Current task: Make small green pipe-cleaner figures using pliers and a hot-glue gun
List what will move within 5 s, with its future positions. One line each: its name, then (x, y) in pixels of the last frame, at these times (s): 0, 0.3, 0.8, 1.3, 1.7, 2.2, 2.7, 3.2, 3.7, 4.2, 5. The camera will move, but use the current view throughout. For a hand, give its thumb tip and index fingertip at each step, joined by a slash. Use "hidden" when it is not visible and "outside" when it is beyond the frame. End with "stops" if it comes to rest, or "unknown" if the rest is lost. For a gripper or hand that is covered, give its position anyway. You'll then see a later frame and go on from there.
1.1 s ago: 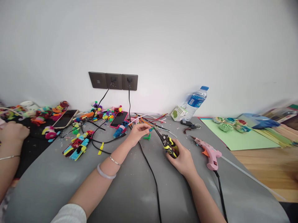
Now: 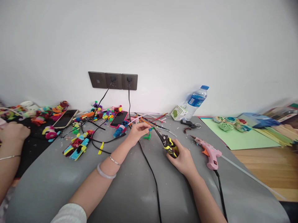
short green pipe-cleaner piece: (152, 129) (152, 129) (152, 127) (152, 127) (152, 128) (152, 128) (151, 126) (151, 128) (152, 128) (152, 128) (156, 143)
left hand: (152, 130)/(151, 129) (152, 130)/(151, 129) (151, 129)/(150, 128) (150, 128)/(150, 126) (151, 128)/(151, 127) (151, 128)/(151, 127) (150, 127)/(150, 125) (151, 129)/(151, 126) (152, 129)/(152, 127) (151, 130)/(152, 128) (155, 142)/(158, 143)
right hand: (169, 153)/(168, 144) (170, 153)/(168, 144) (170, 151)/(169, 142) (169, 152)/(169, 141) (169, 153)/(167, 142) (169, 154)/(167, 142) (168, 153)/(167, 141) (169, 153)/(167, 142) (169, 153)/(167, 142) (169, 154)/(167, 143) (170, 150)/(171, 138)

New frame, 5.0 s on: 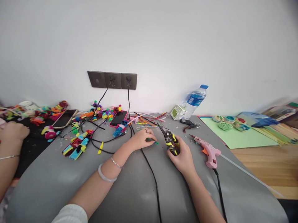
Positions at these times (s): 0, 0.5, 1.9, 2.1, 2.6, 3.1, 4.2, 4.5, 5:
yellow and black pliers: (169, 138) (165, 139) (163, 140) (164, 140) (166, 139) (166, 139) (163, 140) stops
left hand: (154, 141)/(158, 142) (150, 125)/(152, 131) (143, 123)/(140, 126) (143, 122)/(140, 124) (148, 128)/(145, 129) (151, 131)/(153, 132) (150, 127)/(147, 127) stops

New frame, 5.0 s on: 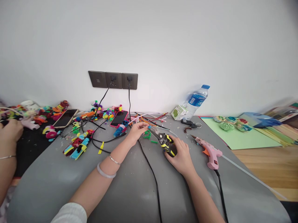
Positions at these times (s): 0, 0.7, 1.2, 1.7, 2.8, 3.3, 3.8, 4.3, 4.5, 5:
yellow and black pliers: (164, 140) (164, 140) (164, 140) (165, 141) (171, 141) (180, 138) (180, 140) stops
short green pipe-cleaner piece: (149, 127) (149, 127) (149, 127) (149, 127) (150, 138) (152, 141) (153, 141) hidden hidden hidden
left hand: (151, 127)/(149, 127) (151, 127)/(149, 128) (151, 127)/(149, 127) (151, 128)/(150, 127) (157, 141)/(153, 140) (159, 146)/(158, 146) (158, 143)/(162, 141) (138, 130)/(141, 127) (136, 137)/(139, 132) (130, 137)/(140, 132)
right hand: (167, 150)/(167, 137) (167, 150)/(167, 137) (167, 150)/(167, 137) (167, 151)/(167, 137) (169, 148)/(171, 136) (173, 145)/(179, 135) stops

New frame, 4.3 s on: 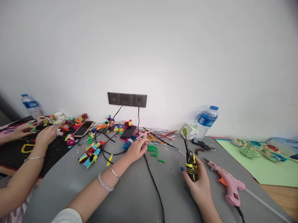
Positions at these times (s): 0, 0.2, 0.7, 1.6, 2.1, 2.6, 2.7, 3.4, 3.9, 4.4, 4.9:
yellow and black pliers: (191, 162) (192, 162) (191, 162) (186, 160) (178, 149) (176, 138) (175, 137) (170, 139) stops
short green pipe-cleaner piece: (161, 161) (161, 161) (161, 161) (161, 161) (161, 161) (161, 161) (161, 161) (161, 161) (160, 145) (162, 144) (158, 147)
short green pipe-cleaner piece: hidden hidden hidden hidden hidden hidden hidden (153, 149) (154, 146) (155, 143) (155, 147)
blue hot-glue gun: (128, 144) (128, 144) (128, 144) (121, 143) stops
left hand: (146, 145)/(150, 142) (144, 152)/(148, 147) (139, 152)/(148, 148) (140, 146)/(145, 144) (143, 139)/(147, 136) (148, 143)/(153, 140) (148, 143)/(152, 140) (154, 154)/(156, 151) (151, 148)/(154, 147) (152, 145)/(156, 145) (154, 147)/(154, 147)
right hand: (183, 167)/(190, 156) (183, 167)/(190, 157) (183, 167)/(190, 156) (181, 168)/(187, 156) (177, 159)/(181, 147) (179, 146)/(180, 136) (177, 143)/(178, 133) (165, 152)/(163, 153) (163, 148)/(161, 147) (163, 145)/(165, 146) (160, 148)/(160, 148)

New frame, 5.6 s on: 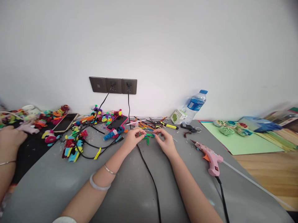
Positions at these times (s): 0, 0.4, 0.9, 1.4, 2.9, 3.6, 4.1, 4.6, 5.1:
pink hot-glue gun: (211, 156) (208, 152) (212, 155) (189, 136) (162, 125) (162, 125) (164, 125) (167, 130) (161, 133)
short green pipe-cleaner piece: (148, 135) (148, 135) (147, 133) (146, 132) (150, 135) (150, 135) (148, 133) (142, 127) (143, 127)
left hand: (144, 135)/(145, 135) (144, 135)/(145, 135) (143, 134)/(143, 134) (143, 133)/(142, 133) (147, 136)/(147, 136) (145, 135)/(147, 136) (143, 132)/(144, 133) (138, 128)/(138, 128) (139, 128)/(139, 129)
right hand: (155, 134)/(154, 133) (210, 154)/(209, 154) (209, 159)/(214, 167) (186, 143)/(184, 145) (153, 133)/(156, 131) (153, 133)/(155, 131) (156, 130)/(157, 131) (166, 134)/(159, 141) (160, 137)/(156, 145)

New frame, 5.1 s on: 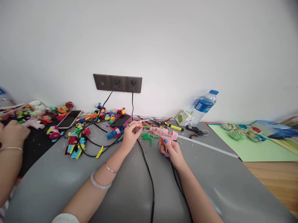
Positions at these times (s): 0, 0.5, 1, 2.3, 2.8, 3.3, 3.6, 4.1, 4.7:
pink hot-glue gun: (166, 134) (166, 134) (166, 134) (191, 137) (226, 158) (220, 159) stops
short green pipe-cleaner piece: (157, 138) (157, 138) (157, 138) (157, 138) (157, 138) (157, 138) (154, 137) (153, 137) (154, 130)
left hand: (142, 128)/(142, 129) (142, 128)/(142, 129) (141, 128)/(142, 128) (139, 127)/(141, 128) (142, 129)/(143, 129) (142, 129)/(143, 129) (141, 129)/(142, 129) (143, 130)/(144, 130) (147, 134)/(147, 134)
right hand: (164, 139)/(159, 146) (164, 138)/(160, 146) (164, 138)/(161, 146) (183, 140)/(184, 146) (213, 157)/(222, 173) (187, 144)/(187, 147) (156, 140)/(152, 141) (154, 141)/(152, 142) (155, 132)/(156, 134)

